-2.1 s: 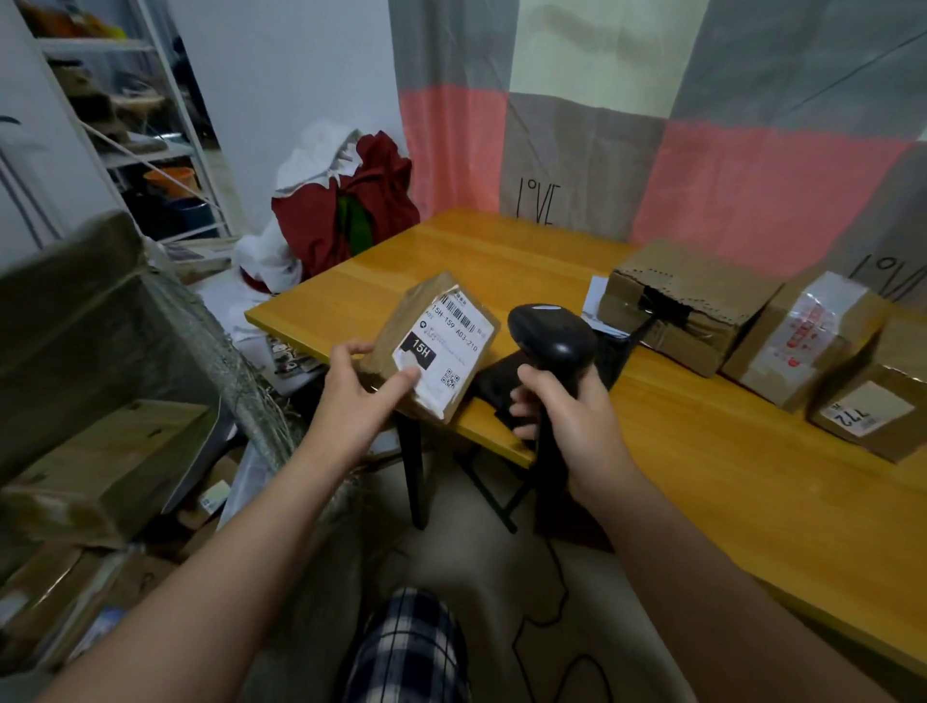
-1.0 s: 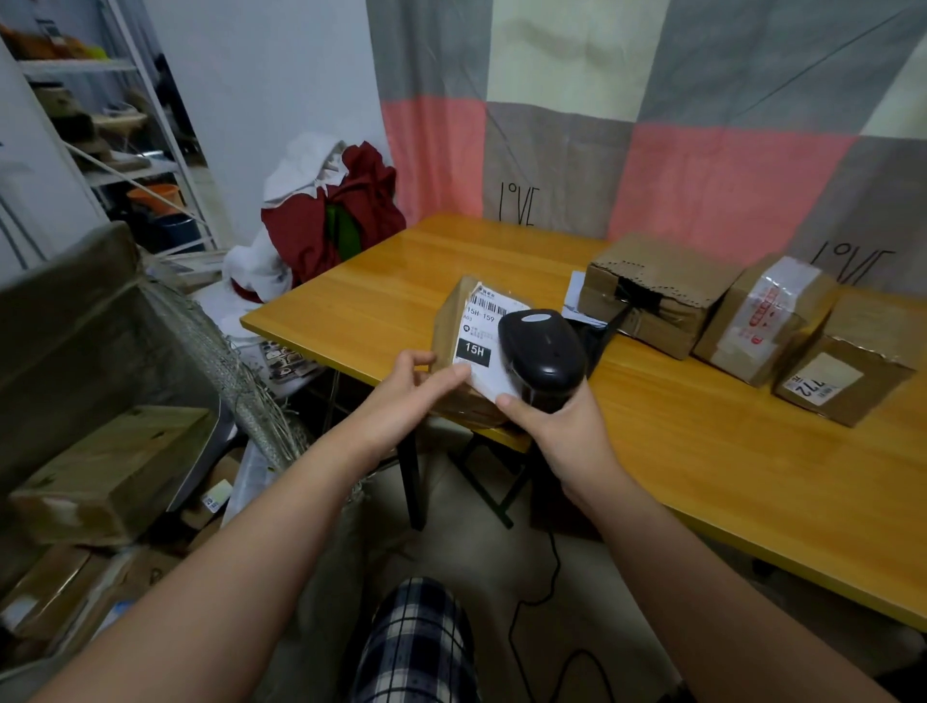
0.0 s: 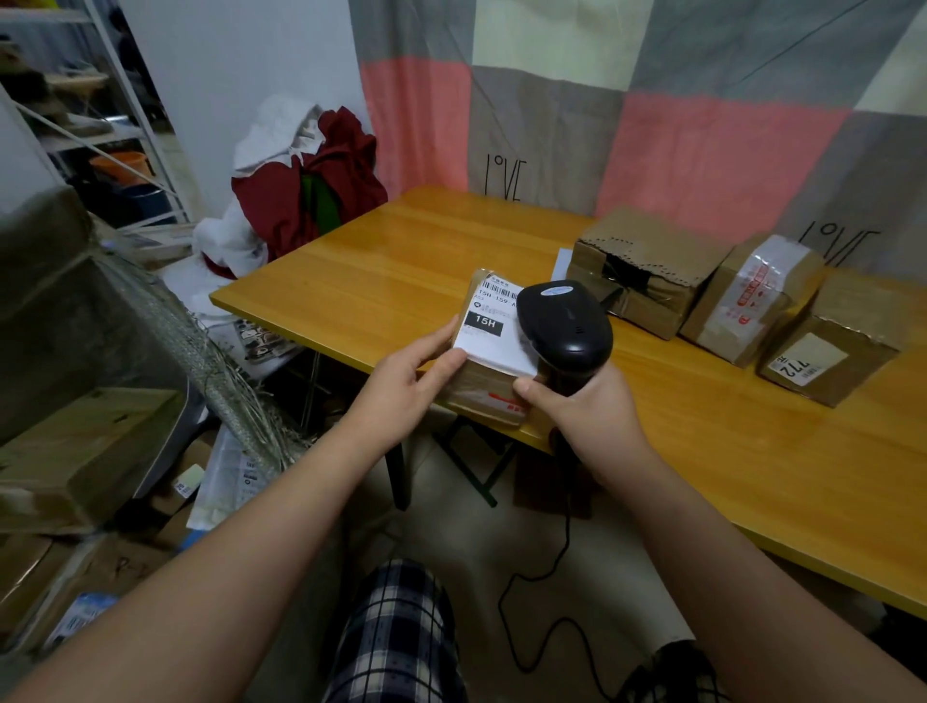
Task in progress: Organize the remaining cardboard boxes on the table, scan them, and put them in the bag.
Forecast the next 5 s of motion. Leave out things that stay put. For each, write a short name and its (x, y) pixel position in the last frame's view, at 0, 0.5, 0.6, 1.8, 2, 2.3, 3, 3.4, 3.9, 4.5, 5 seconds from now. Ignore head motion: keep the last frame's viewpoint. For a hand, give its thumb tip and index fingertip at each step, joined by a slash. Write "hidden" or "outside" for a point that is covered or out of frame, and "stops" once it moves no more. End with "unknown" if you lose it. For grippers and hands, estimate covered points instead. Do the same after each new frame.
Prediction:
black barcode scanner: (565, 332) (561, 326) (554, 330) (536, 344) (520, 348) (388, 370) (296, 495) (349, 497) (618, 387) (650, 390) (649, 393)
small cardboard box with 15H label: (494, 345) (499, 324) (496, 328) (442, 307) (411, 315) outside outside outside stops
black plastic mailer: (483, 372) (483, 372) (483, 372) (483, 372) (483, 372) (483, 372) (483, 372) (483, 372) (528, 347) (572, 324) (547, 372)
left hand: (465, 349)/(469, 313) (491, 335)/(458, 237) (482, 297)/(465, 244) (411, 270)/(398, 259) (395, 275)/(377, 261) (235, 337)/(176, 302) (139, 539)/(91, 470) (249, 507)/(241, 473) (502, 387)/(485, 339) (478, 334)/(477, 342) (506, 346)/(473, 356)
right hand: (511, 379)/(541, 338) (520, 366)/(537, 326) (513, 371)/(531, 328) (502, 372)/(514, 357) (489, 380)/(492, 364) (359, 420)/(371, 377) (277, 539)/(289, 495) (328, 543)/(341, 495) (574, 406)/(585, 408) (613, 402)/(615, 412) (614, 403)/(613, 419)

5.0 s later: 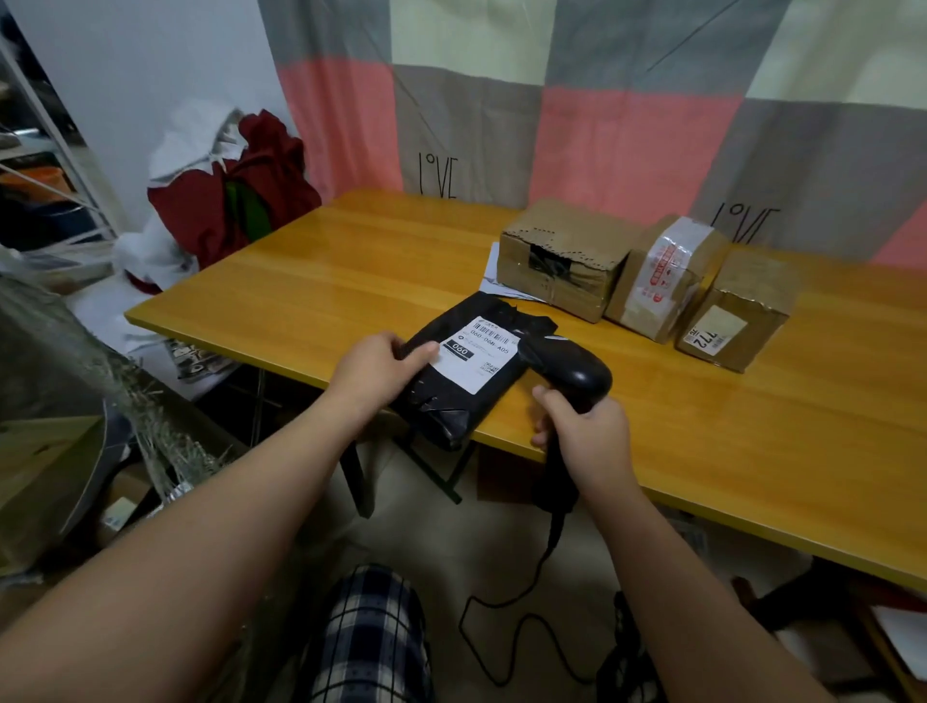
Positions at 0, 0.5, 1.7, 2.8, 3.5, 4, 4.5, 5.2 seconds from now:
black barcode scanner: (568, 374) (569, 369) (546, 341) (119, 469) (305, 420) (644, 317) (662, 234) (670, 285)
black plastic mailer: (472, 362) (502, 346) (468, 300) outside (113, 504) stops
larger torn cardboard box: (568, 258) (568, 258) (568, 258) (568, 258) (568, 258) (568, 258) (556, 266) (512, 319)
left hand: (433, 340)/(404, 354) (465, 335)/(453, 335) (416, 324)/(415, 320) outside (175, 454)/(146, 416) (520, 323)/(511, 282) (542, 225)/(502, 223) (416, 245)/(425, 261)
right hand: (536, 387)/(538, 403) (536, 378)/(540, 393) (506, 358)/(513, 368) (90, 530)/(108, 486) (278, 451)/(305, 445) (605, 331)/(613, 347) (630, 237)/(633, 249) (630, 284)/(640, 281)

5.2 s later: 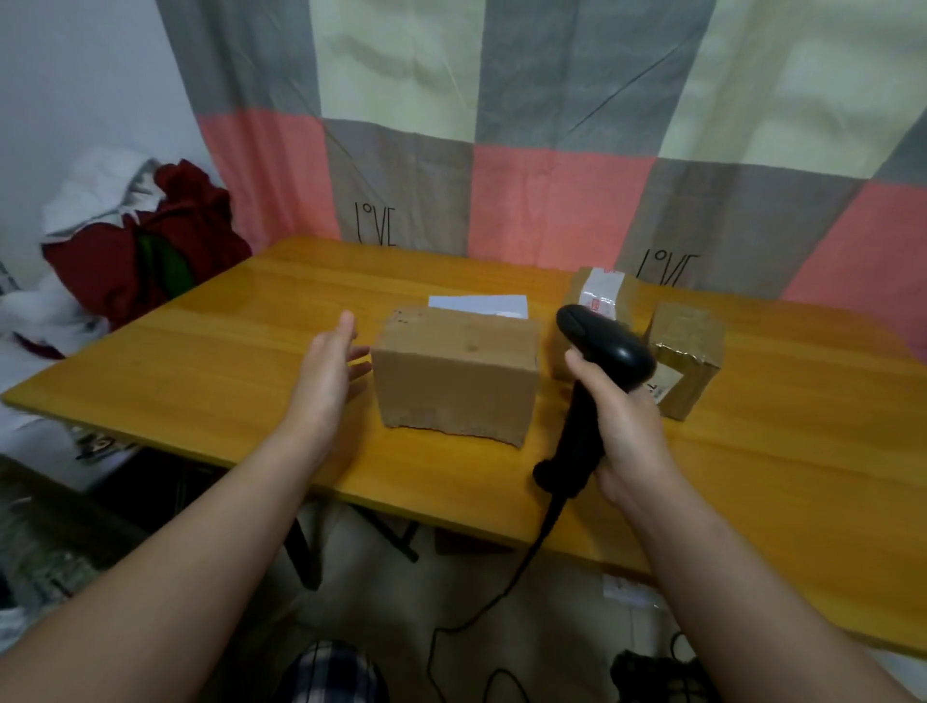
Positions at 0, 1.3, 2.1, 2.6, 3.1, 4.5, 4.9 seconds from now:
black barcode scanner: (605, 351) (588, 391) (529, 359) (535, 359) (490, 411) outside outside
larger torn cardboard box: (456, 374) (456, 407) (429, 401) (411, 375) (394, 374) outside outside
left hand: (345, 313)/(358, 326) (424, 393)/(362, 317) (389, 365)/(373, 391) (393, 366)/(326, 310) (378, 380)/(314, 308) outside outside
right hand: (567, 352)/(577, 346) (539, 386)/(557, 392) (475, 387)/(489, 358) (478, 390)/(501, 359) (449, 442)/(464, 437) outside outside

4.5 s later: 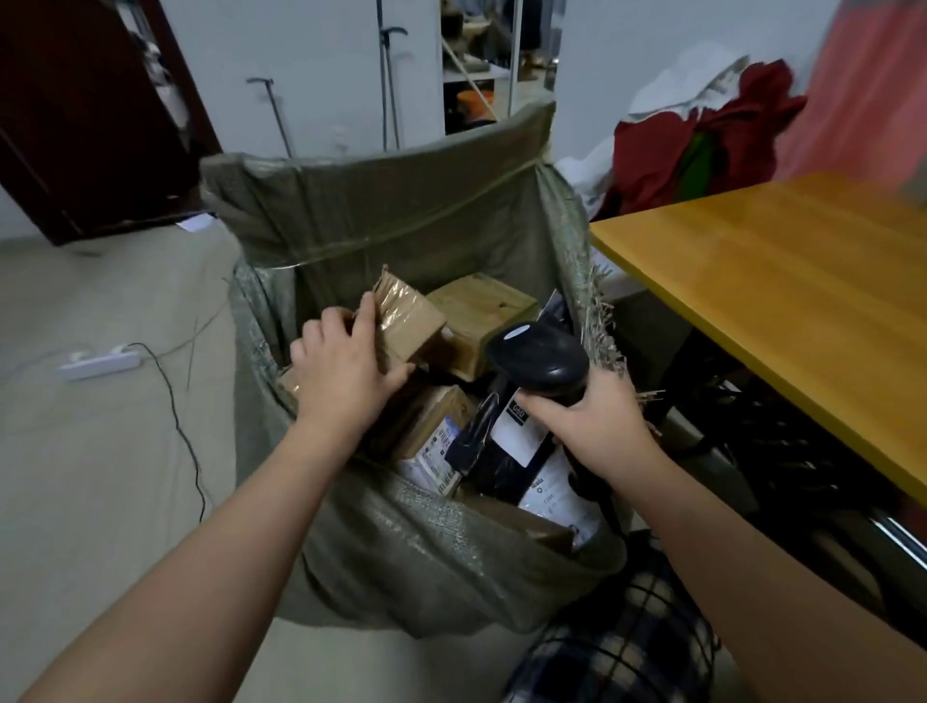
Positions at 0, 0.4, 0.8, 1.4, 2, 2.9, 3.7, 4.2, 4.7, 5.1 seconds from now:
black barcode scanner: (539, 361) (565, 369) (711, 368) outside outside outside outside outside (646, 451) (702, 446)
larger torn cardboard box: (394, 322) (407, 334) (377, 354) stops
light gray plastic mailer: outside outside outside outside outside outside outside outside (519, 370) (551, 432)
left hand: (408, 363)/(363, 292) (394, 347)/(386, 290) (572, 343)/(556, 279) outside outside outside outside outside (492, 372)/(482, 383) (545, 413)/(529, 366)
right hand: (516, 395)/(533, 390) (541, 399)/(557, 400) (674, 396)/(694, 390) outside outside outside outside outside (604, 475)/(642, 450) (679, 489)/(707, 443)

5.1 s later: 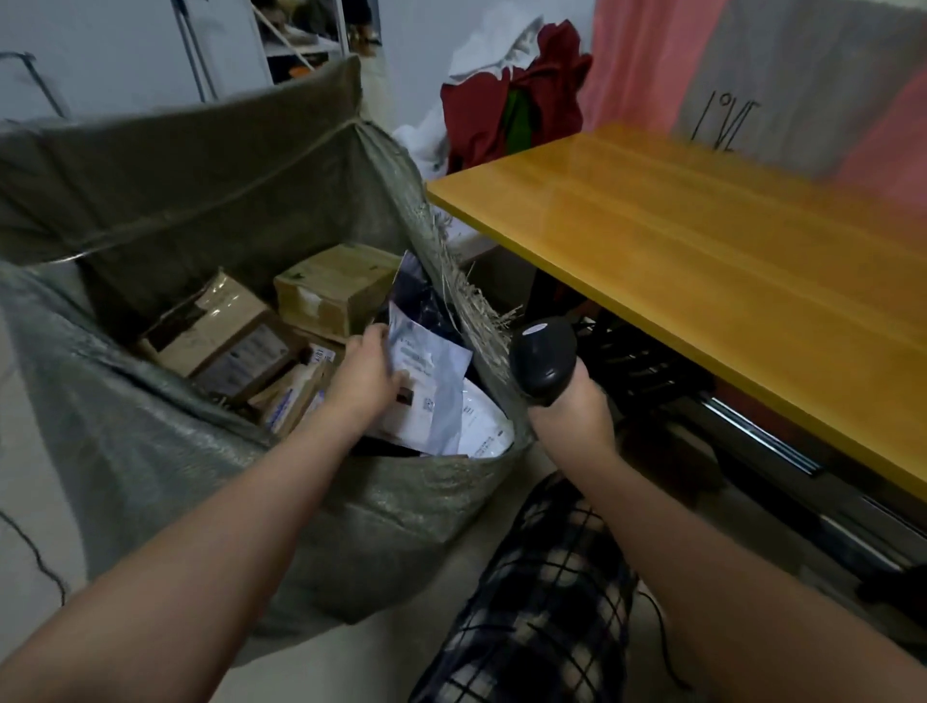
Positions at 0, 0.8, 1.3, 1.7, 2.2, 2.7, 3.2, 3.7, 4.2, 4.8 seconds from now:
black barcode scanner: (543, 359) outside outside outside outside outside outside (747, 280) (537, 379) (550, 371)
light gray plastic mailer: (420, 384) (411, 367) stops
cardboard box with white and red tape: outside outside outside outside (845, 235) (846, 232) (849, 222) (585, 231) (394, 376) (461, 409)
left hand: (407, 365)/(385, 324) (884, 333)/(872, 277) outside outside (805, 289)/(777, 239) (806, 289)/(775, 234) (816, 287)/(776, 223) (556, 311)/(521, 241) (373, 414)/(356, 357) (446, 378)/(454, 374)
right hand: (530, 401)/(547, 357) outside outside outside outside outside outside (694, 305)/(703, 331) (513, 426)/(539, 381) (520, 414)/(544, 368)

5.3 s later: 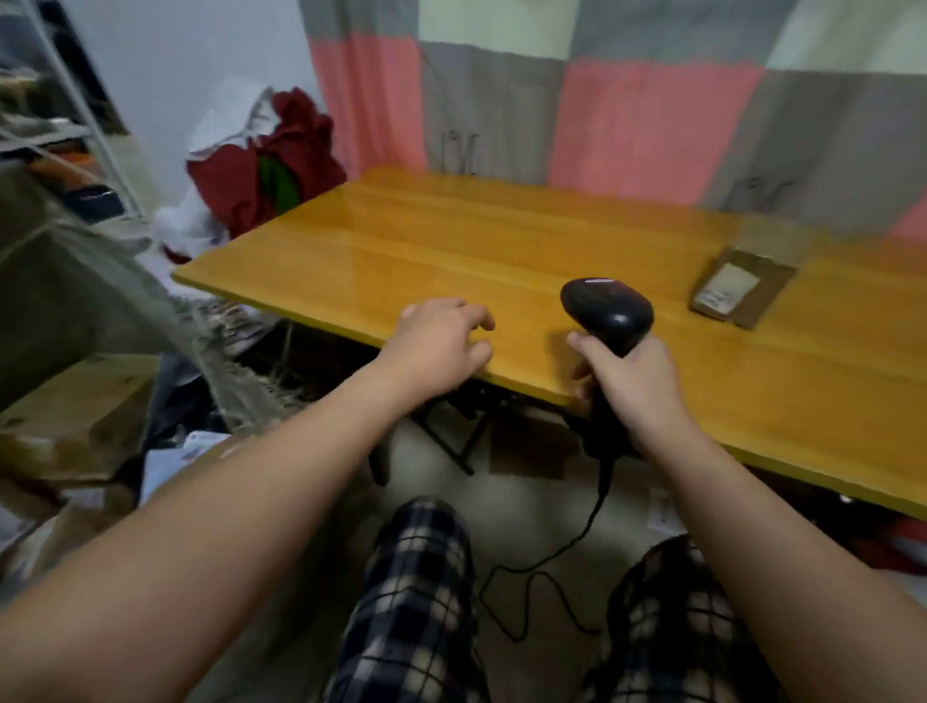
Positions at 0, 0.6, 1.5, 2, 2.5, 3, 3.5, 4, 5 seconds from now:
black barcode scanner: (608, 315) outside (712, 283) (719, 275) (617, 277) (264, 358) (58, 515) (30, 593) (255, 359)
small cardboard box with 772 sticker: (747, 274) (763, 264) (607, 272) (609, 265) (515, 262) (201, 422) (36, 590) outside hidden
large green woven sack: (116, 428) (116, 428) (116, 428) (116, 428) (116, 428) outside outside outside outside
left hand: (486, 337)/(491, 318) (813, 276)/(754, 233) (596, 320)/(571, 265) (611, 309)/(572, 248) (490, 311)/(467, 263) (192, 532)/(144, 486) outside outside outside
right hand: (568, 335)/(573, 351) (904, 293)/(903, 309) (667, 299)/(665, 318) (674, 291)/(672, 311) (569, 307)/(577, 304) (203, 436)/(242, 364) (39, 610)/(59, 504) (61, 652)/(31, 626) (235, 416)/(252, 341)

